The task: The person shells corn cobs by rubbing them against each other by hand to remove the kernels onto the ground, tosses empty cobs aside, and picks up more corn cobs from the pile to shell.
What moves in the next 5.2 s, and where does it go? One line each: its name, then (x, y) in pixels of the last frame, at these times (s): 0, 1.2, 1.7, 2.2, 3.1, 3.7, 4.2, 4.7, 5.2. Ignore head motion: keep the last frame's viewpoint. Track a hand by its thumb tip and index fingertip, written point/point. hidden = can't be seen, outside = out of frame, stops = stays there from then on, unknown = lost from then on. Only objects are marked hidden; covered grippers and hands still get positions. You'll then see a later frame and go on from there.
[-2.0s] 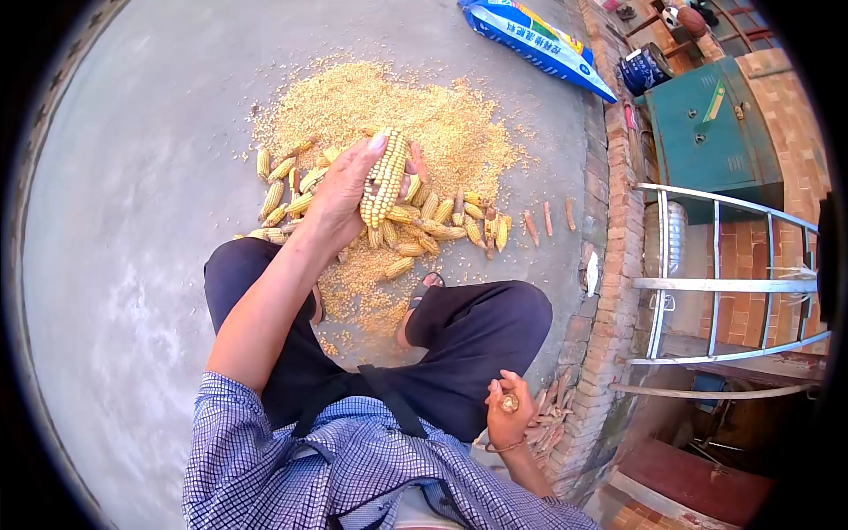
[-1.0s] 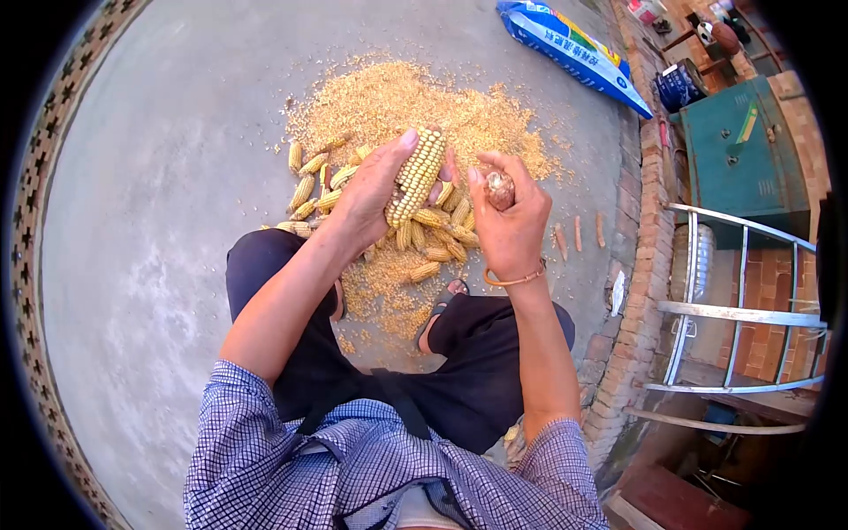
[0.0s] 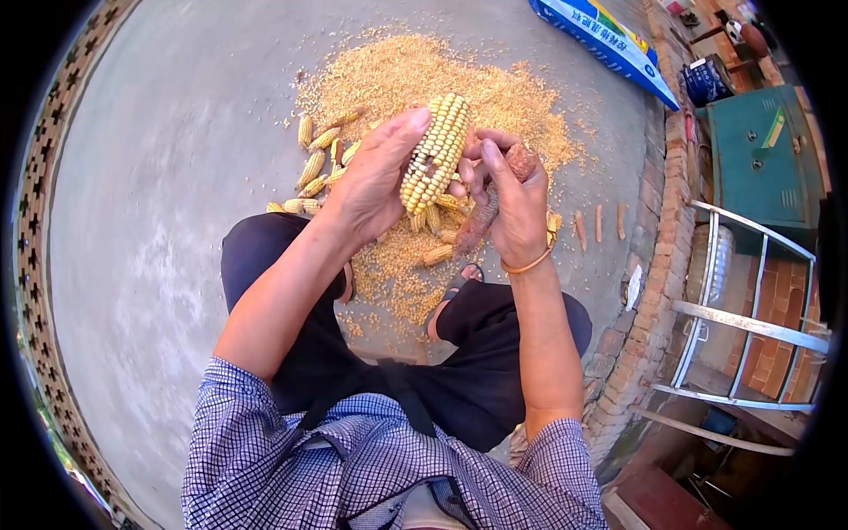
yellow ear of corn: (436, 154) (445, 164) (453, 164) (459, 153) (471, 186) (471, 189) (474, 177) (484, 186) (470, 163)
bare reddish corn cob: (490, 203) (492, 198) (501, 199) (516, 192) (513, 195) (515, 187) (517, 195) (517, 193) (490, 187)
left hand: (422, 109)/(461, 126) (425, 108)/(463, 117) (444, 119)/(471, 117) (476, 161)/(475, 144) (492, 160)/(497, 189) (478, 232)/(490, 163) (480, 220)/(478, 170) (495, 235)/(491, 192) (477, 222)/(484, 183)
right hand: (489, 145)/(480, 136) (477, 154)/(475, 129) (487, 158)/(482, 128) (486, 155)/(493, 131) (518, 138)/(497, 137) (478, 156)/(484, 155) (493, 143)/(488, 148) (508, 132)/(498, 141) (460, 172)/(474, 151)

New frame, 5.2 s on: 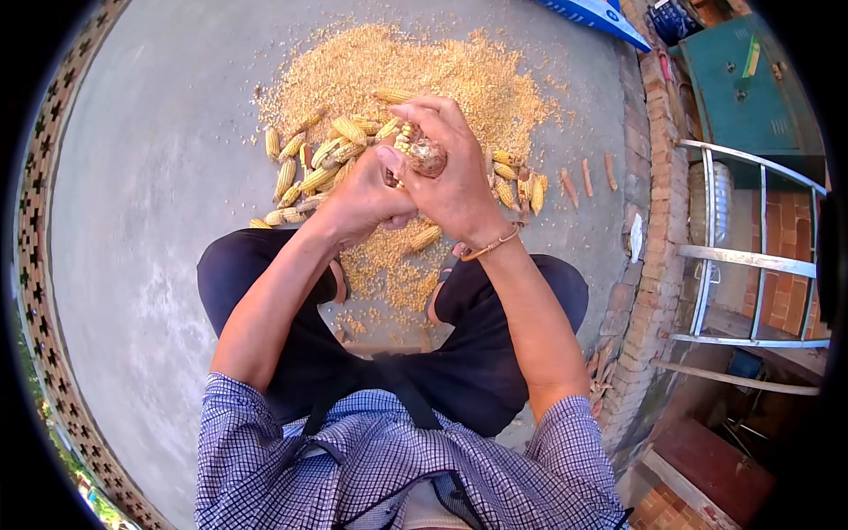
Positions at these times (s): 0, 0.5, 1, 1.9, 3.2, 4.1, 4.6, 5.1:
yellow ear of corn: (403, 140) (412, 149) (418, 163) (412, 155) (416, 185) (425, 181) (397, 148) (413, 168)
bare reddish corn cob: (427, 160) (469, 164) (458, 130) (471, 155) (450, 140) (473, 161) (418, 157) (458, 175)
left hand: (423, 199)/(428, 157) (431, 201)/(429, 158) (438, 205)/(435, 139) (389, 131)/(431, 158) (411, 147)/(430, 183) (417, 148)/(439, 174) (398, 137)/(423, 144) (399, 134)/(430, 148)
right hand: (391, 152)/(401, 127) (441, 111)/(435, 102) (416, 118)/(430, 122) (455, 105)/(439, 101) (422, 129)/(434, 141) (433, 112)/(431, 122) (388, 150)/(413, 120) (414, 119)/(423, 99)

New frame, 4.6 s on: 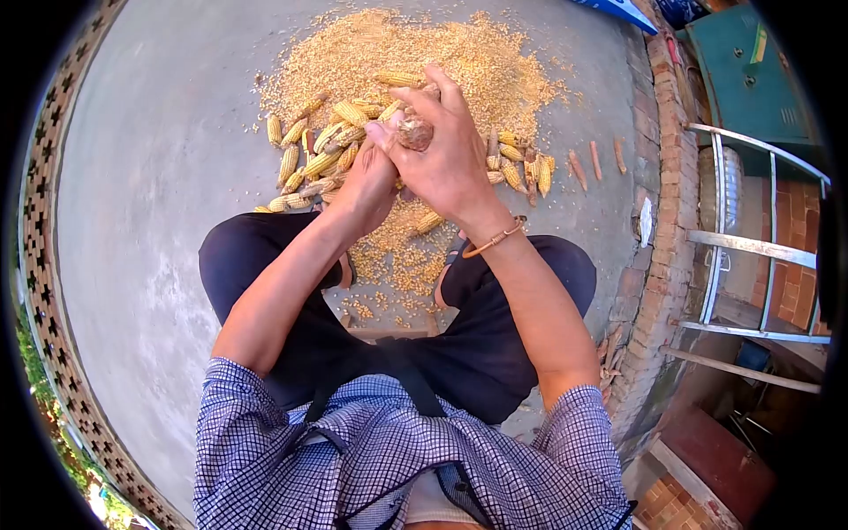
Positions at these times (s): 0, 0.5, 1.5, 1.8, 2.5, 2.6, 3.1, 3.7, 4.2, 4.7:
yellow ear of corn: (394, 126) (409, 145) (417, 136) (425, 135) (434, 142) (434, 144) (428, 143) (396, 155) (418, 148) (438, 152)
bare reddish corn cob: (413, 132) (456, 150) (462, 149) (469, 148) (476, 146) (478, 138) (462, 158) (424, 144) (460, 123) (489, 144)
left hand: (393, 114)/(420, 121) (393, 110)/(426, 124) (409, 114)/(436, 125) (420, 115)/(442, 122) (439, 143)/(447, 155) (435, 143)/(447, 159) (446, 161)/(432, 127) (432, 171)/(425, 149) (423, 171)/(414, 149) (431, 185)/(419, 150)
right hand: (382, 126)/(407, 95) (407, 93)/(418, 74) (442, 84)/(429, 74) (449, 83)/(436, 72) (444, 83)/(445, 94) (450, 84)/(447, 97) (429, 91)/(428, 98) (390, 138)/(417, 131) (402, 108)/(415, 109) (442, 87)/(448, 102)

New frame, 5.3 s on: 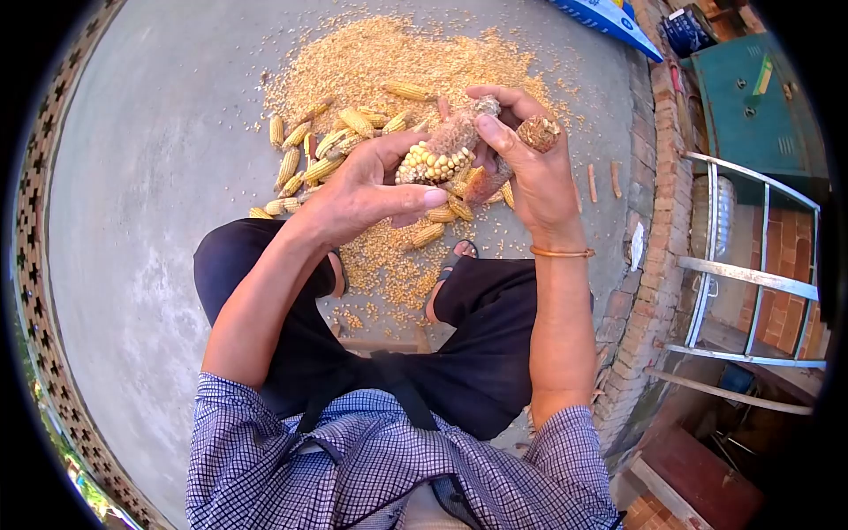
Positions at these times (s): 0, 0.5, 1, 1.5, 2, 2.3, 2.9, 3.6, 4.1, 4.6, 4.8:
yellow ear of corn: (447, 143) (434, 158) (430, 164) (435, 151) (434, 161) (437, 163) (427, 159) (440, 158) (435, 145) (403, 135) (393, 143)
bare reddish corn cob: (507, 159) (494, 162) (496, 162) (507, 152) (486, 162) (490, 163) (486, 161) (495, 165) (492, 171) (473, 198) (455, 204)
left hand: (449, 192)/(457, 156) (409, 127)/(448, 155) (404, 124)/(452, 163) (444, 185)/(438, 122) (427, 153)/(455, 156) (415, 136)/(448, 154) (390, 122)/(438, 151) (404, 132)/(442, 151) (380, 115)/(432, 140) (346, 89)/(388, 109) (341, 93)/(379, 109)
right hand: (477, 118)/(470, 96) (465, 122)/(460, 100) (466, 131)/(457, 101) (463, 133)/(455, 95) (451, 122)/(452, 104) (449, 124)/(452, 106) (472, 122)/(456, 98) (484, 108)/(479, 111) (483, 105)/(478, 114) (436, 151)/(431, 150) (408, 182)/(408, 171)

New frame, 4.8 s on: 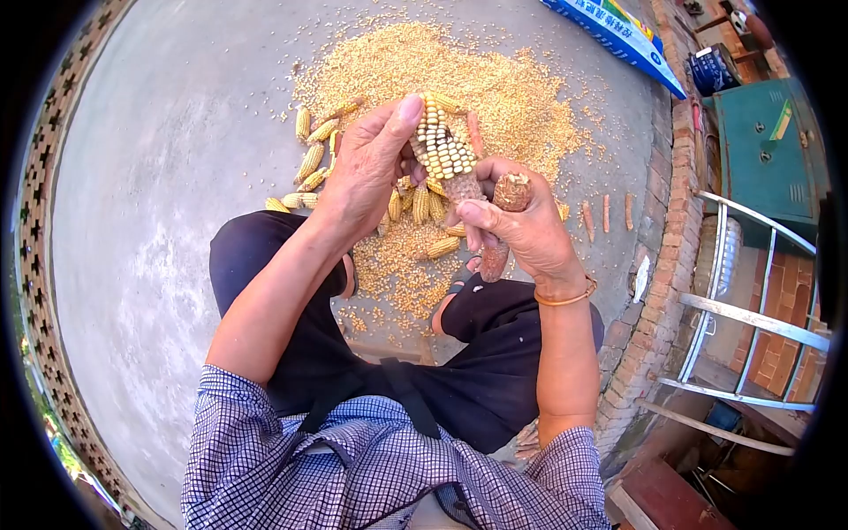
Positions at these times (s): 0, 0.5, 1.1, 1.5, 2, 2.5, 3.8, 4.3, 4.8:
yellow ear of corn: (450, 159) (435, 154) (427, 159) (428, 160) (431, 164) (434, 164) (452, 202) (464, 185) (474, 174)
bare reddish corn cob: (502, 228) (467, 253) (444, 249) (437, 251) (433, 251) (435, 253) (485, 191) (505, 216) (499, 228)
left hand: (405, 100)/(438, 122) (399, 88)/(455, 105) (412, 96)/(449, 120) (417, 103)/(459, 105) (419, 106)/(457, 132) (423, 108)/(456, 137) (446, 208)/(444, 190) (437, 202)/(451, 176) (494, 201)/(499, 175)
right hand: (462, 200)/(458, 188) (454, 190)/(427, 192) (432, 198)/(405, 183) (426, 196)/(422, 159) (418, 201)/(416, 173) (418, 205)/(415, 190) (458, 177)/(489, 187) (480, 150)/(487, 159) (530, 139)/(503, 152)

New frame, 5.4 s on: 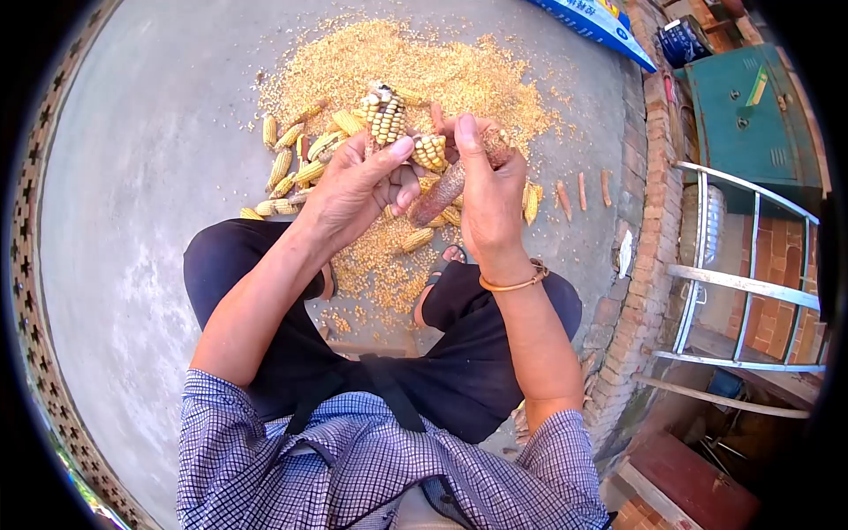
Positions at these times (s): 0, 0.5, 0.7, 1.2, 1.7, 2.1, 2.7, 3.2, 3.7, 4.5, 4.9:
yellow ear of corn: (383, 121) (407, 147) (415, 155) (393, 135) (414, 162) (370, 122) (377, 127) (377, 128) (360, 116) (377, 125) (375, 122)
bare reddish corn cob: (454, 182) (450, 202) (452, 208) (446, 196) (451, 210) (460, 197) (451, 198) (450, 196) (465, 179) (442, 211) (438, 214)
small corn piece with kernels: (429, 151) (440, 167) (438, 165) (434, 161) (428, 153) (422, 146) (433, 153) (429, 154) (421, 137) (430, 149) (425, 146)
left hand: (400, 141)/(416, 146) (435, 172)/(435, 157) (444, 184)/(444, 161) (424, 164)/(426, 151) (443, 186)/(441, 170) (401, 146)/(410, 135) (412, 162)/(423, 138) (412, 161)/(420, 147) (390, 142)/(403, 132) (406, 151)/(416, 139) (402, 147)/(415, 131)
right hand: (458, 121)/(444, 132) (448, 122)/(443, 116) (461, 117)/(441, 114) (461, 119)/(429, 141) (446, 120)/(454, 121) (454, 124)/(438, 127) (447, 135)/(438, 139) (436, 136)/(432, 151) (408, 158)/(422, 128) (447, 135)/(438, 133) (442, 133)/(427, 133)

